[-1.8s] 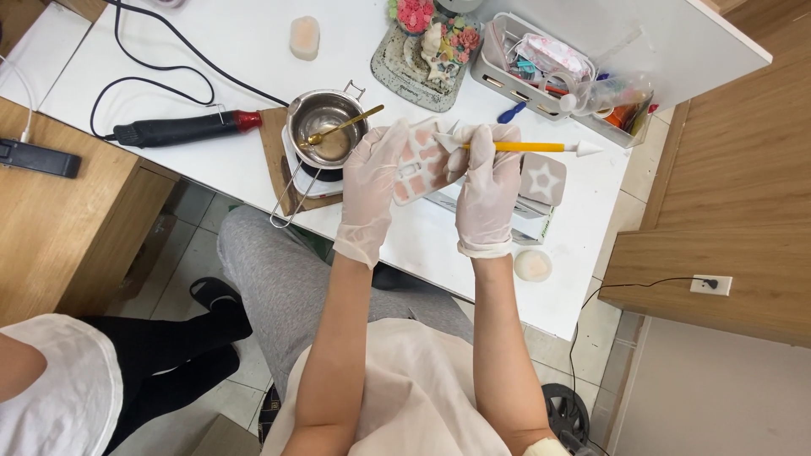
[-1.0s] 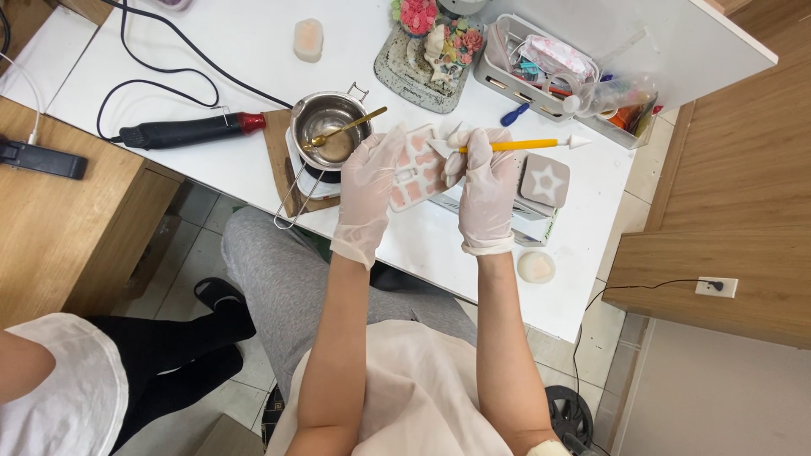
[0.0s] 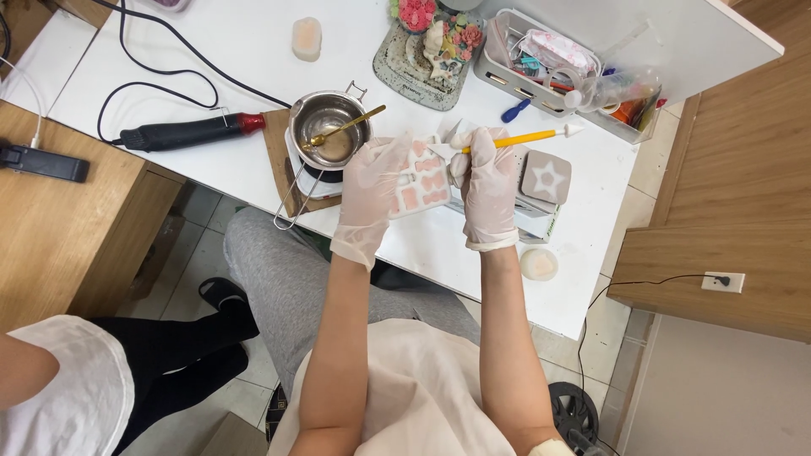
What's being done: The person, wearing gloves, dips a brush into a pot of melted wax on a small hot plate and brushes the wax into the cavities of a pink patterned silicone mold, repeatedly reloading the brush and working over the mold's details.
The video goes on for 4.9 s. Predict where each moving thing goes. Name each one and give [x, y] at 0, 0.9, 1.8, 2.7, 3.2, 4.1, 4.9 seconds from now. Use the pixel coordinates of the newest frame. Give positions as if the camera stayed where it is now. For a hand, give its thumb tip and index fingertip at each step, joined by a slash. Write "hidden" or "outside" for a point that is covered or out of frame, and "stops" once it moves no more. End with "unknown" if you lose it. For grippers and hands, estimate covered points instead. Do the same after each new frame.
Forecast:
pink patterned silicone mold: [416, 176] [412, 177] [323, 106] [406, 159] [408, 172] [397, 157] [318, 120]
yellow sculpting tool with white tips: [511, 141] [505, 146] [522, 153] [507, 160] [520, 151] [502, 162] [518, 167]
left hand: [403, 141]/[408, 146] [414, 148]/[411, 147] [344, 99]/[328, 97] [397, 119]/[401, 123] [403, 126]/[414, 143] [380, 115]/[385, 136] [300, 80]/[301, 96]
right hand: [484, 131]/[464, 146] [480, 136]/[462, 151] [493, 132]/[472, 139] [460, 141]/[448, 150] [471, 141]/[454, 156] [461, 140]/[445, 146] [481, 143]/[462, 143]

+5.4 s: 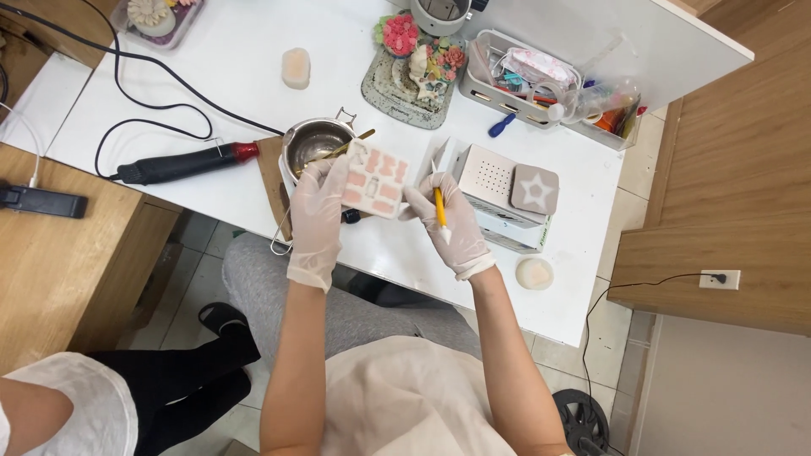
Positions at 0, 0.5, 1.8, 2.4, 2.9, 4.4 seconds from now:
pink patterned silicone mold: [373, 179] [400, 190] [482, 187] [469, 163] stops
yellow sculpting tool with white tips: [440, 206] [456, 204] [486, 214] [539, 295] [576, 303] [579, 293]
left hand: [341, 163]/[348, 166] [359, 184]/[371, 180] [389, 242]/[392, 242] [407, 239]/[402, 208] [404, 237]/[402, 209] unknown
right hand: [409, 193]/[419, 197] [424, 192]/[435, 197] [474, 197]/[490, 209] [543, 280]/[551, 277] [575, 298]/[580, 304] [576, 284]/[579, 288]

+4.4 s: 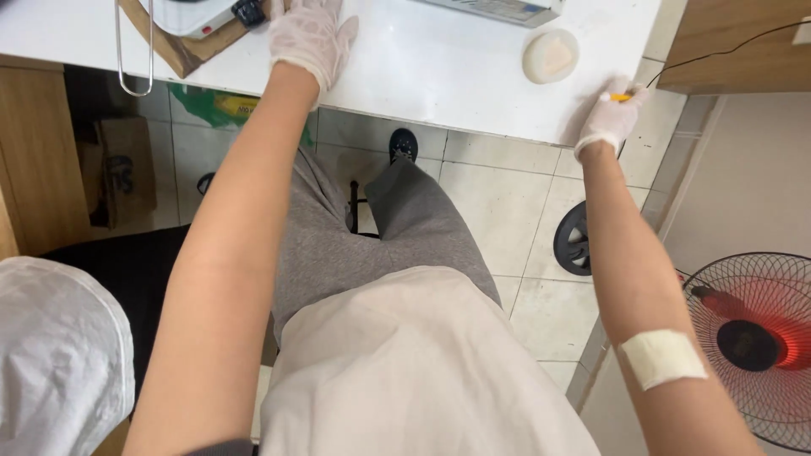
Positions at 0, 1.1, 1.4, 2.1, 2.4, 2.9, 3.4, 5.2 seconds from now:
yellow sculpting tool with white tips: [621, 98] [557, 238] [530, 181] [340, 5] [338, 38] [339, 70] [332, 88] hidden
right hand: [617, 85]/[622, 90] [546, 226]/[542, 229] [525, 160]/[531, 155] [319, 5]/outside [318, 39]/[321, 14] [321, 69]/[314, 43] [316, 90]/[308, 69] unknown

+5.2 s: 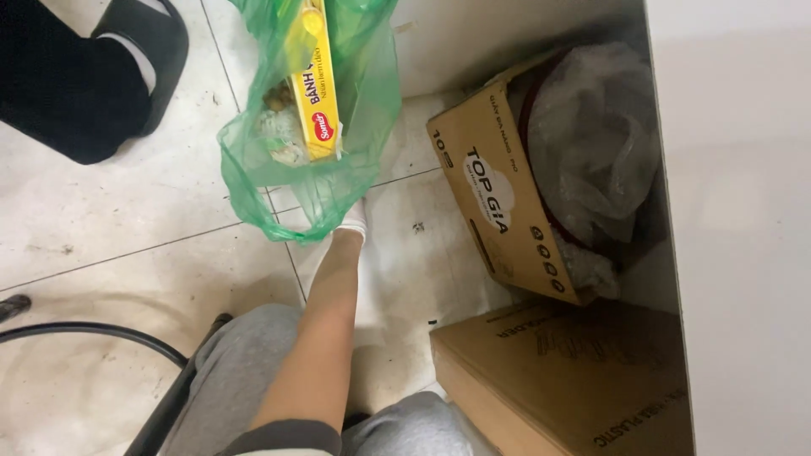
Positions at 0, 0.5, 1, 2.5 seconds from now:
left hand: [355, 187]/[354, 187] [390, 198]/[379, 190] [352, 229]/[359, 228] unknown

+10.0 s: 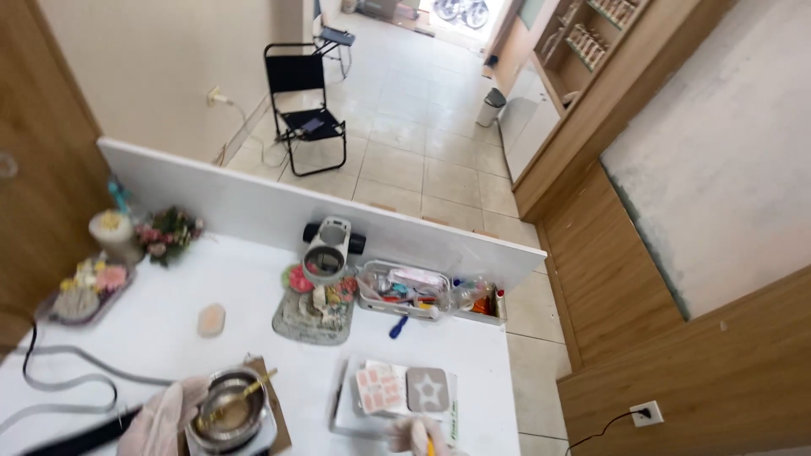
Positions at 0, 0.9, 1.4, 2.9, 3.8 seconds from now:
pink patterned silicone mold: [380, 389] [380, 389] [380, 389] [380, 389] [350, 402]
yellow sculpting tool with white tips: [430, 446] outside outside outside outside
left hand: [177, 390]/[204, 381] outside outside outside [332, 396]/[327, 407]
right hand: [419, 423]/[406, 421] outside outside outside outside

